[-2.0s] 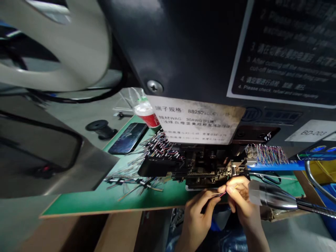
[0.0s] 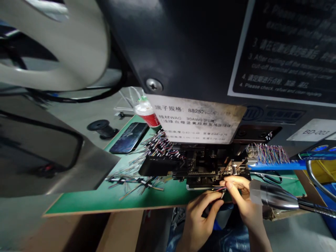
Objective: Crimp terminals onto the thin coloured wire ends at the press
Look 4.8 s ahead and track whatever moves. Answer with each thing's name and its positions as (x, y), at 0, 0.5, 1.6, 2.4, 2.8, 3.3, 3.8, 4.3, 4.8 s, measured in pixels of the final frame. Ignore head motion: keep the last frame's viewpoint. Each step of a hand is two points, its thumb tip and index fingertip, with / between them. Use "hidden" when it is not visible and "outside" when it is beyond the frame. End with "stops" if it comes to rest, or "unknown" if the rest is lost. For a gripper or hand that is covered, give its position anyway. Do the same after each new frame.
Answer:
black cable with coloured wire ends: (224, 191) (222, 200) hidden hidden hidden hidden hidden hidden hidden
black cable with coloured wire ends: hidden hidden hidden (150, 181) (144, 184) (158, 192) (172, 200) (228, 218) (240, 213)
left hand: (218, 198)/(224, 199) (219, 205)/(222, 206) unknown
right hand: (225, 182)/(222, 180) (222, 200)/(220, 189) (303, 137)/(293, 140) unknown

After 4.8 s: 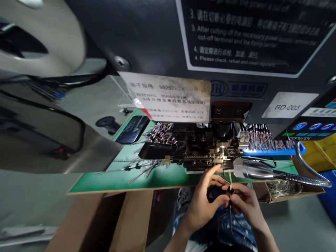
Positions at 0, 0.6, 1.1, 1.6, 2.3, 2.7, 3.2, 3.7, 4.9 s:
black cable with coloured wire ends: (231, 191) (222, 183) (219, 187) (219, 188) (217, 189) (217, 185) (218, 184) (216, 178) (217, 174)
left hand: (229, 194)/(221, 169) (218, 182)/(220, 190) (217, 183)/(215, 186) (214, 181)/(213, 185) (211, 185)/(212, 192) (211, 184)/(211, 191) (218, 193)/(220, 186) (218, 187)/(222, 187) (217, 182)/(222, 181)
right hand: (229, 196)/(221, 192) (224, 186)/(217, 182) (221, 189)/(210, 183) (218, 193)/(211, 187) (219, 191)/(212, 188) (218, 188)/(212, 184) (218, 187)/(214, 182) (219, 175)/(216, 169) (219, 169)/(215, 167)

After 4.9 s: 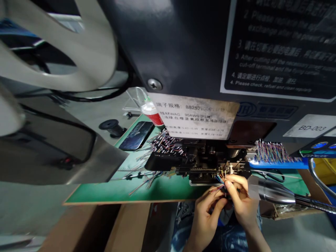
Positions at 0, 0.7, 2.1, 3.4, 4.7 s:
left hand: (225, 197)/(230, 195) (226, 197)/(230, 198) (227, 194)/(232, 195) (226, 196)/(228, 202) (226, 197)/(228, 203)

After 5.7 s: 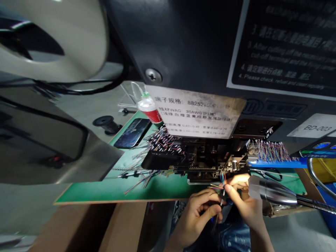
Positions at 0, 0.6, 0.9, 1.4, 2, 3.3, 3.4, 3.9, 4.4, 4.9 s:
black cable with coloured wire ends: (224, 193) (225, 186) (224, 186) (224, 193) (225, 186) (226, 186) (226, 186) (225, 194) (225, 186) (223, 192)
left hand: (223, 205)/(225, 213) (223, 197)/(226, 204) (223, 196)/(225, 203) (223, 203)/(225, 213) (222, 194)/(226, 202) (222, 195)/(226, 202) (223, 195)/(227, 202) (222, 203)/(223, 215) (219, 192)/(227, 196) (221, 199)/(224, 209)
right hand: (226, 184)/(224, 189) (227, 178)/(224, 177) (227, 178)/(224, 177) (226, 186)/(223, 190) (228, 178)/(223, 176) (227, 177)/(223, 175) (227, 177)/(223, 175) (226, 186)/(225, 189) (227, 178)/(224, 176) (226, 183)/(223, 187)

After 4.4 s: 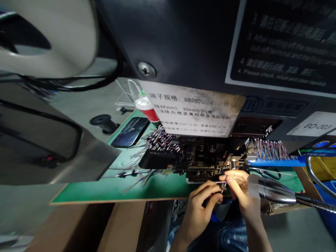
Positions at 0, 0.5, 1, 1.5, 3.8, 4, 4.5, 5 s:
black cable with coloured wire ends: (134, 173) (134, 173) (134, 173) (134, 173) (130, 176) (131, 177) (93, 190) (136, 196)
left hand: (218, 191)/(226, 195) (220, 198)/(223, 208) (218, 194)/(224, 199) (218, 194)/(225, 197) (119, 180)/(128, 174) (114, 180)/(120, 180) (70, 207)/(75, 206) unknown
right hand: (226, 177)/(223, 175) (225, 182)/(222, 186) (225, 177)/(222, 175) (225, 176)/(221, 174) unknown

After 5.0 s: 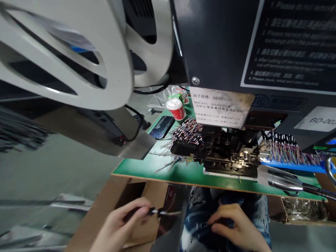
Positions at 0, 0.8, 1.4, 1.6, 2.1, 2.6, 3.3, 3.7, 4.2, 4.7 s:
black cable with coloured wire ends: (167, 171) (245, 189) (241, 193) (242, 191) (243, 189) (237, 186) (235, 184) stops
right hand: (210, 228)/(206, 226) (241, 195)/(238, 189) (234, 201)/(232, 197) (235, 200)/(233, 192) (239, 200)/(229, 196) (232, 196)/(227, 194) (232, 191)/(229, 188) stops

